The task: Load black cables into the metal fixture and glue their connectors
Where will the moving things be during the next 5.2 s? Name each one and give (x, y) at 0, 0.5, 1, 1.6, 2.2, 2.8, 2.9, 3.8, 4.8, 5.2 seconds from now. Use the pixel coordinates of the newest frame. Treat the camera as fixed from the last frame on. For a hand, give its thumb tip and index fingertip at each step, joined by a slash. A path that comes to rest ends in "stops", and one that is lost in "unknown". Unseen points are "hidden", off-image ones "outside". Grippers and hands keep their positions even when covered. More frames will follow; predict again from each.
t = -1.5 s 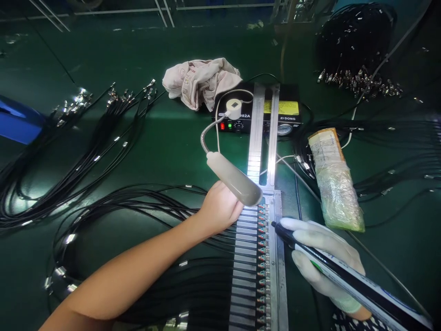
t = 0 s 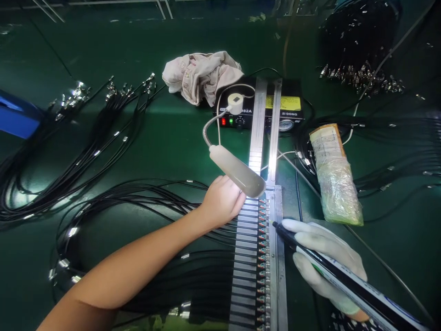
black glue dispensing syringe: (342, 279) (343, 280) (344, 281) (356, 290) (344, 291) (344, 290) (344, 290) (348, 288) (357, 310) (344, 301)
right hand: (296, 247)/(295, 238) (297, 248)/(296, 239) (297, 249)/(297, 240) (308, 259)/(307, 249) (298, 257)/(296, 247) (299, 258)/(297, 250) (299, 256)/(297, 248) (297, 254)/(297, 244) (312, 278)/(311, 268) (298, 267)/(297, 256)

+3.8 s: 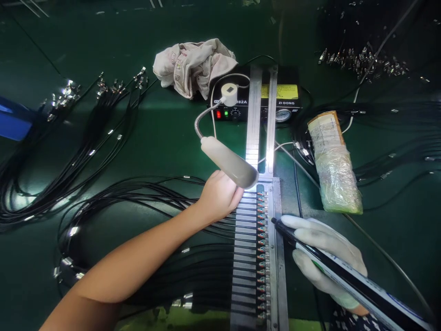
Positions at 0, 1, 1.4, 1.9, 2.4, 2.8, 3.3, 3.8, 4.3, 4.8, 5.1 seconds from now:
black glue dispensing syringe: (346, 276) (354, 296) (342, 289) (343, 291) (342, 288) (345, 286) (344, 284) (343, 285) (345, 289) (343, 286) (354, 299)
right hand: (295, 244)/(295, 234) (310, 267)/(308, 257) (297, 257)/(295, 246) (297, 260)/(296, 250) (297, 255)/(296, 246) (299, 258)/(299, 247) (298, 252)/(296, 241) (298, 253)/(295, 243) (300, 260)/(297, 249) (297, 255)/(296, 244) (311, 269)/(309, 260)

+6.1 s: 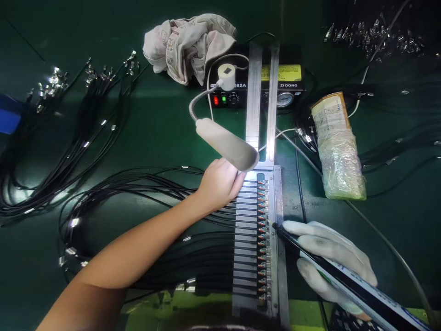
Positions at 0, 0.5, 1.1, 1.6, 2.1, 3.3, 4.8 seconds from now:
black glue dispensing syringe: (345, 279) (346, 280) (345, 276) (347, 289) (342, 285) (343, 284) (344, 289)
right hand: (300, 251)/(299, 241) (303, 253)/(301, 244) (300, 251)/(300, 240) (308, 264)/(306, 257) (300, 257)/(299, 248) (304, 257)/(301, 250) (304, 261)/(301, 253)

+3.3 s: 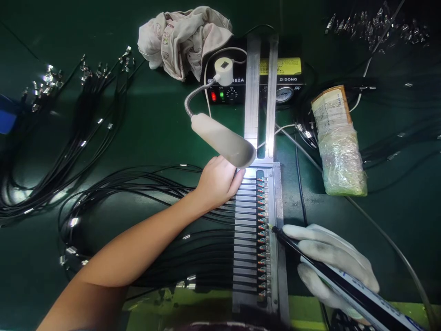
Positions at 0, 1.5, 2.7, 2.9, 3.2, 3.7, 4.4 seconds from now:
black glue dispensing syringe: (344, 281) (345, 286) (344, 295) stops
right hand: (304, 254)/(301, 248) (304, 259)/(301, 250) (303, 267)/(300, 259) (304, 269)/(302, 262) (305, 270)/(302, 262) (304, 264)/(301, 257) (303, 262)/(301, 257)

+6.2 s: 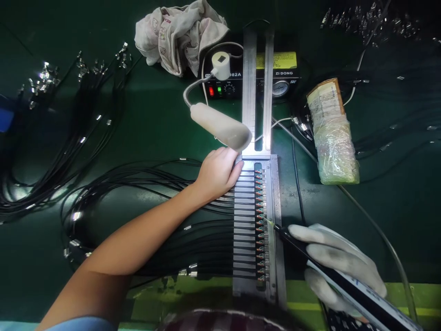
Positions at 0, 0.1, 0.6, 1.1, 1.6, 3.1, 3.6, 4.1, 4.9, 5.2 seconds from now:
black glue dispensing syringe: (347, 280) (345, 281) (336, 286) (337, 287) (336, 284) (336, 296) (337, 297) (335, 294) (337, 312) (338, 310)

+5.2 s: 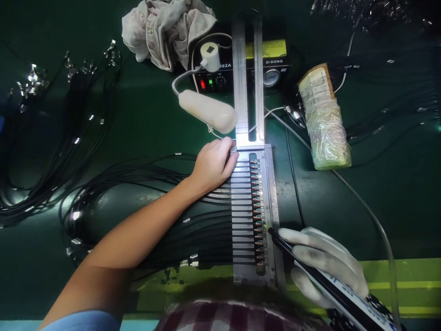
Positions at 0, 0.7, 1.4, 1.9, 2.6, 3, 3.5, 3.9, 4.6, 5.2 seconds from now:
black glue dispensing syringe: (331, 283) (333, 286) (331, 283) (340, 294) (332, 297) (332, 297) (333, 298) (331, 295) (338, 301) (330, 305)
right hand: (297, 259)/(293, 254) (298, 262)/(295, 256) (296, 260)/(294, 253) (306, 270)/(304, 265) (299, 270)/(296, 265) (299, 270)/(295, 265) (300, 270)/(296, 266) (300, 268)/(296, 265) (306, 275)/(304, 273) (298, 276)/(293, 273)

